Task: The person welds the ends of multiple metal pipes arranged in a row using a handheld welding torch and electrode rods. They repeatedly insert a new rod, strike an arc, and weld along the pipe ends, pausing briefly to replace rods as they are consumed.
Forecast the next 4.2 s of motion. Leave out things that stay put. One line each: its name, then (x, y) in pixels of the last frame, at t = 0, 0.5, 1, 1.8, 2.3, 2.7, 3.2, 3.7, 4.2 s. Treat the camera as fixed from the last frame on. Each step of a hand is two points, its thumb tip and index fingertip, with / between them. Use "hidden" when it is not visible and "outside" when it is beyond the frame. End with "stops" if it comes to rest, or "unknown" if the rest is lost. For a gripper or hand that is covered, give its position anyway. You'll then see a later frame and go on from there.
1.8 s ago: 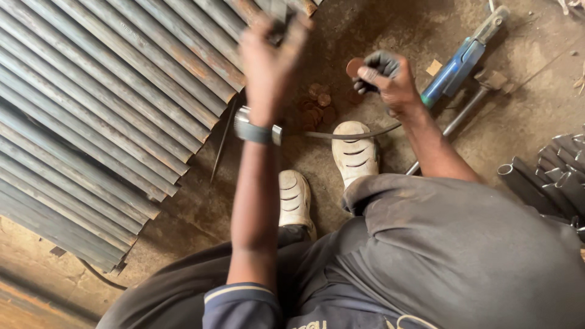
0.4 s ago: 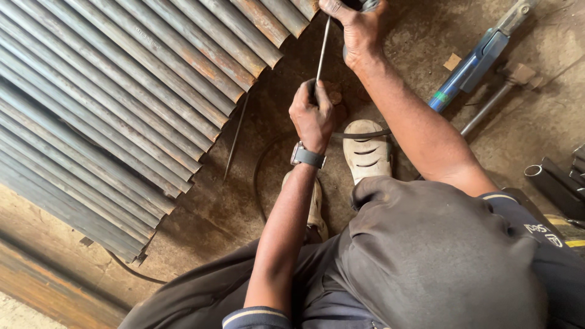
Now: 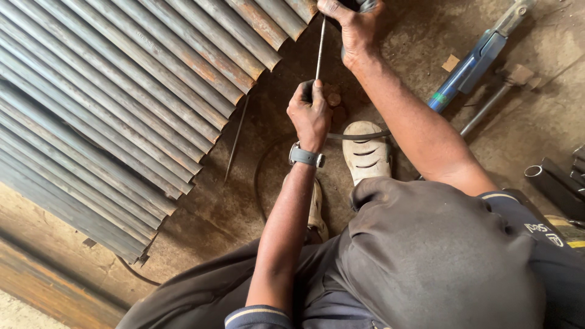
blue electrode holder with electrode: (475, 63) (473, 63) (487, 86) (385, 98) (384, 98) (384, 98) (385, 98) (391, 99) (405, 94)
thin metal rod: (321, 51) (319, 43) (321, 41) (322, 42) (321, 42) (322, 41) (318, 53) (322, 43) (329, 34)
left hand: (317, 80)/(321, 84) (313, 77)/(314, 80) (314, 76)/(314, 80) (317, 78)/(319, 81) (316, 76)/(318, 81) (317, 76)/(318, 80) (320, 89)/(320, 87) (317, 79)/(317, 81) (323, 61)/(318, 71)
right hand: (323, 4)/outside (476, 53)/(496, 54) (508, 87)/(485, 48) (363, 128)/(411, 69) (363, 128)/(409, 69) (364, 127)/(409, 69) (366, 125)/(409, 70) (368, 124)/(402, 93) (374, 121)/(434, 68)

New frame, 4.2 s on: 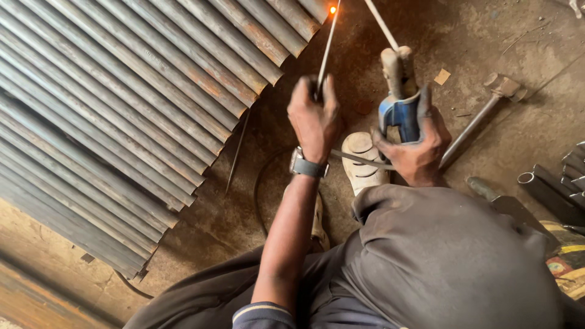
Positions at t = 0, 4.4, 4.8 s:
blue electrode holder with electrode: (401, 105) (461, 96) (461, 96)
thin metal rod: (327, 50) hidden (349, 60)
right hand: (372, 131)/(427, 81) (342, 109)/(346, 110) (375, 98)/(373, 90)

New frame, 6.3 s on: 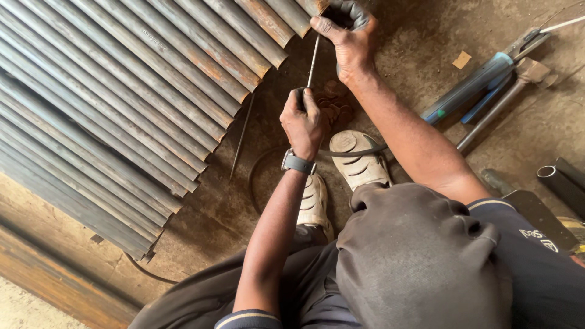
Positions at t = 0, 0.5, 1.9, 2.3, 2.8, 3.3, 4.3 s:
blue electrode holder with electrode: (478, 81) (478, 81) (482, 80) (475, 81) (428, 95) (384, 97) (391, 95)
thin metal rod: (313, 64) (332, 39) (343, 29) stops
left hand: (307, 89)/(308, 92) (321, 71)/(324, 77) (335, 63)/(340, 69) stops
right hand: (316, 20)/(325, 13) outside (461, 83)/(515, 67) (484, 71)/(485, 68) (400, 125)/(457, 72) (366, 128)/(415, 68) (365, 123)/(414, 73)

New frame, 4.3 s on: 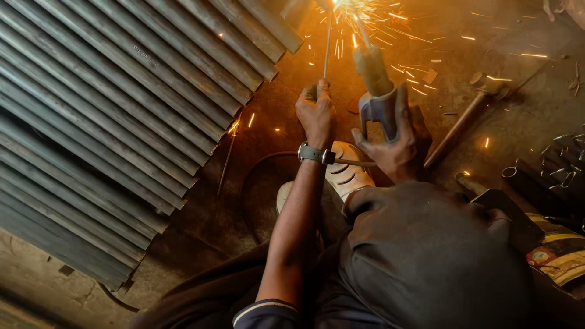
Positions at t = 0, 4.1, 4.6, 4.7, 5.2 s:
blue electrode holder with electrode: (379, 103) (443, 91) (440, 100) stops
thin metal rod: (327, 49) hidden hidden hidden (302, 60)
right hand: (353, 132)/(396, 85) (435, 94)/(454, 76) (334, 110)/(324, 98) (336, 107)/(325, 94) (351, 87)/(350, 86)

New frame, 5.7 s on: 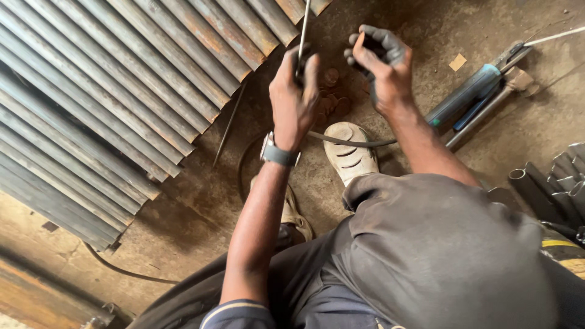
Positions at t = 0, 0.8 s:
thin metal rod: (303, 32) (311, 64)
small rusty metal disc: (360, 41) (322, 10)
left hand: (314, 62)/(307, 54) (304, 87)/(302, 82)
right hand: (358, 50)/(360, 33) (317, 21)/(326, 8)

